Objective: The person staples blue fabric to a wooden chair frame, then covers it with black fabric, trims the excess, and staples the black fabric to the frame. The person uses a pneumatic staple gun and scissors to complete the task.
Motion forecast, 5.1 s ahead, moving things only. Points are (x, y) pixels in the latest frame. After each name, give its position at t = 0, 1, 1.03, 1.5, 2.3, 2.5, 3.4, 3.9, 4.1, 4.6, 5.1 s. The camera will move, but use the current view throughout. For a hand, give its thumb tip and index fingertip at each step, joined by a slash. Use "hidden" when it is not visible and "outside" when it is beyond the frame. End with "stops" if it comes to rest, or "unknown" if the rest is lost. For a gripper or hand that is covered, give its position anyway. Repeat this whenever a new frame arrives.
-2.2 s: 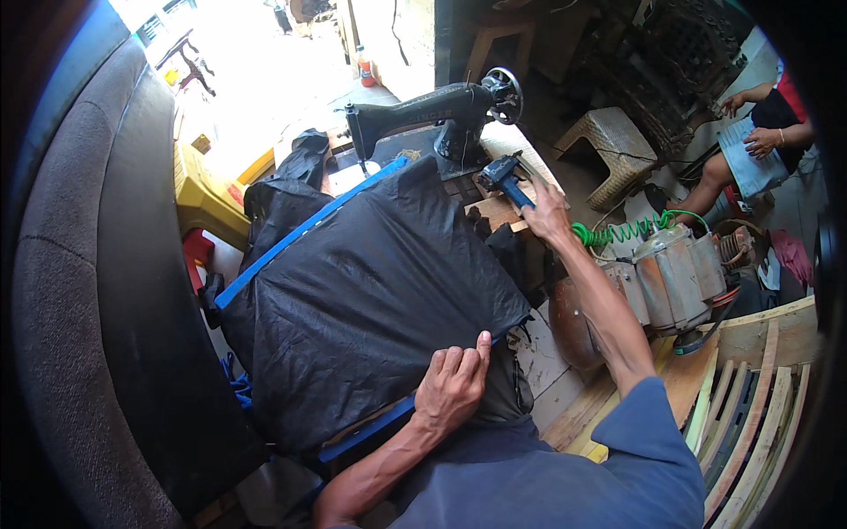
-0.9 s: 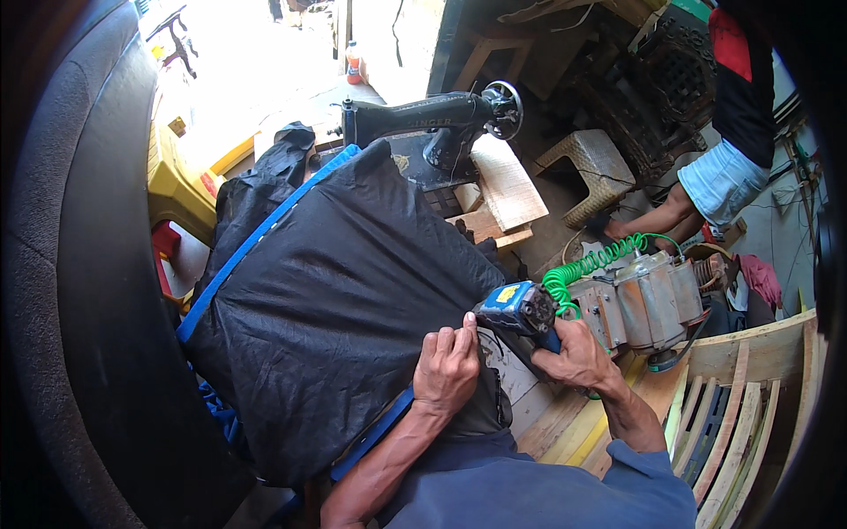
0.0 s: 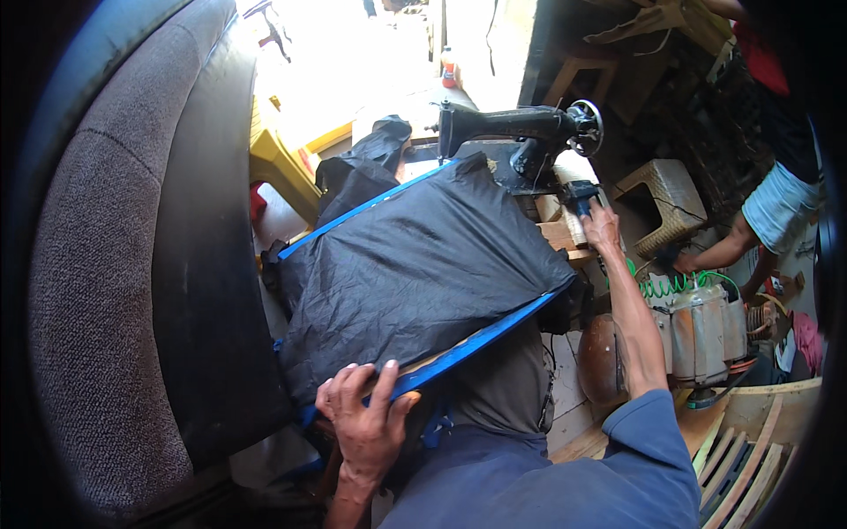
blue pneumatic staple gun: (580, 197) (562, 215) (562, 215) (562, 215) (562, 215) (562, 215) (562, 215) (583, 211) (574, 207) (618, 190) (477, 422)
chair panel covered in black fabric with blue edges: (417, 278) (396, 282) (393, 282) (394, 284) (394, 281) (397, 279) (413, 267) (440, 261) (432, 263) stops
left hand: (414, 395)/(392, 366) (364, 377)/(361, 369) (365, 377)/(361, 370) (363, 389)/(355, 363) (382, 411)/(385, 391) (375, 406)/(379, 388) (383, 408)/(388, 390) (416, 415)/(421, 404) (415, 416)/(418, 404) (415, 414)/(422, 402) (419, 420)/(429, 405)
right hand: (580, 211)/(587, 192) (427, 366)/(428, 311) (424, 365)/(425, 309) (409, 388)/(387, 371) (411, 394)/(396, 368) (410, 392)/(394, 372) (425, 380)/(410, 369) (599, 247)/(607, 229) (582, 246)/(595, 222) (611, 206)/(616, 204) (483, 464)/(487, 442)

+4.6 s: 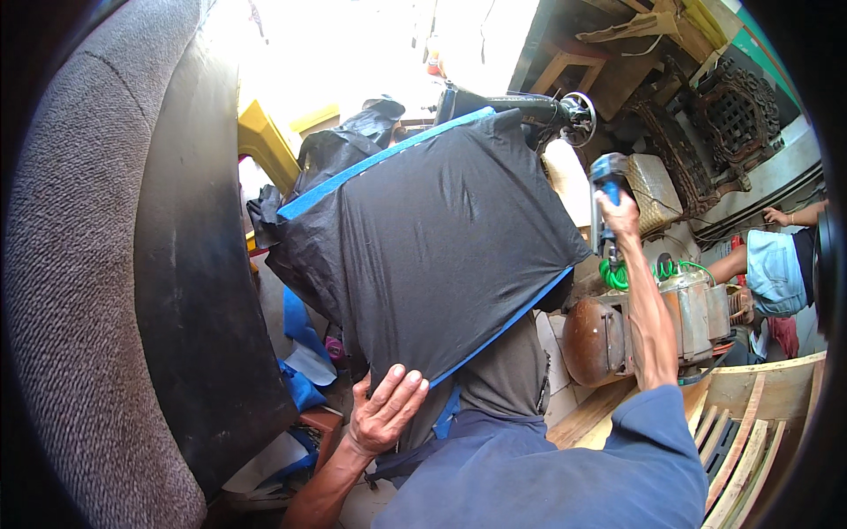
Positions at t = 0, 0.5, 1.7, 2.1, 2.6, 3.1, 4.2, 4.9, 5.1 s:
blue pneumatic staple gun: (609, 183) (488, 403) (488, 422) (488, 422) (488, 422) (488, 422) (597, 306) (583, 299) (580, 302)
chair panel covered in black fabric with blue edges: (437, 242) (430, 242) (449, 236) (457, 231) (450, 231) (448, 235) (441, 250) stops
left hand: (415, 400)/(424, 386) (421, 406)/(431, 389) (447, 363)/(428, 365) (473, 328)/(465, 311) (475, 315)/(465, 316) (478, 346)/(493, 312) (500, 348)/(500, 346) stops
right hand: (601, 196)/(605, 196) (493, 446)/(495, 424) (518, 392)/(507, 366) (526, 290)/(520, 273) (518, 301)/(510, 283) (523, 333)/(513, 311) (590, 350)/(587, 353) (586, 339)/(587, 334) (585, 339)/(588, 335)

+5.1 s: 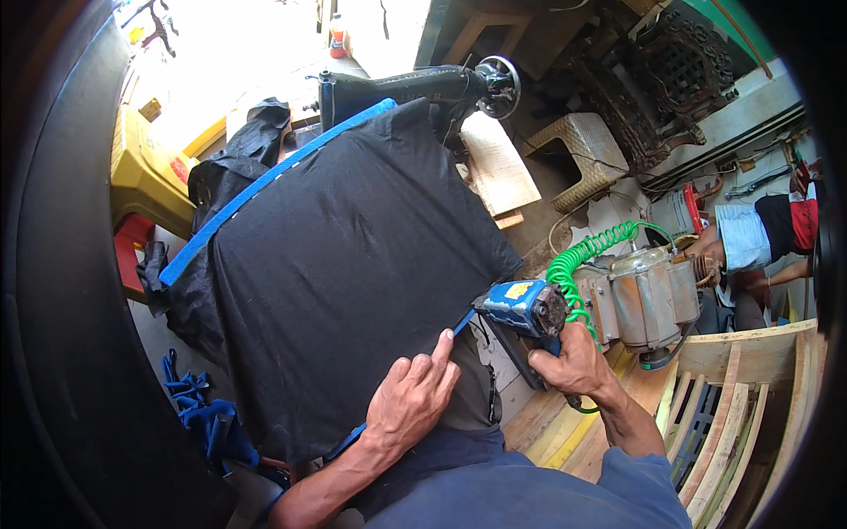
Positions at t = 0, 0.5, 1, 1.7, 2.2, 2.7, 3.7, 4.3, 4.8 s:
blue pneumatic staple gun: (524, 309) (517, 324) (505, 342) (494, 372) (493, 374) (481, 389) (468, 412) (464, 423) (454, 437)
left hand: (439, 375)/(435, 374) (437, 375)/(437, 375) (439, 376)/(437, 374) (418, 389)/(424, 359) (418, 391)/(425, 362) (408, 405)/(411, 375) (394, 420)/(405, 399) (399, 427)/(401, 406) (365, 420)/(372, 405)
right hand: (534, 353)/(539, 344) (527, 364)/(531, 358) (511, 383)/(533, 384) (500, 409)/(504, 404) (494, 413)/(495, 402) (482, 426)/(490, 420) (467, 452)/(474, 440) (460, 464)/(463, 446) (456, 477)/(455, 453)

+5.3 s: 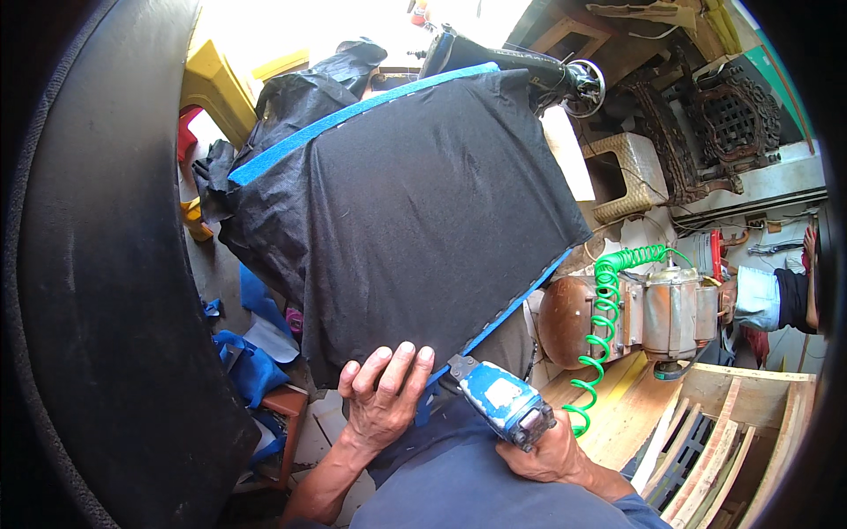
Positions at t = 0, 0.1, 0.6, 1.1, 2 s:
chair panel covered in black fabric with blue edges: (423, 222) (422, 220) (420, 224) (423, 220) (386, 209)
left hand: (418, 369)/(427, 354) (417, 368)/(425, 352) (421, 370)/(430, 356) (412, 366)/(423, 351) (286, 217)/(256, 190)
right hand: (494, 441)/(499, 420) (493, 440)/(498, 419) (499, 438)/(505, 424) (498, 428)/(500, 405) (475, 317)/(480, 300)

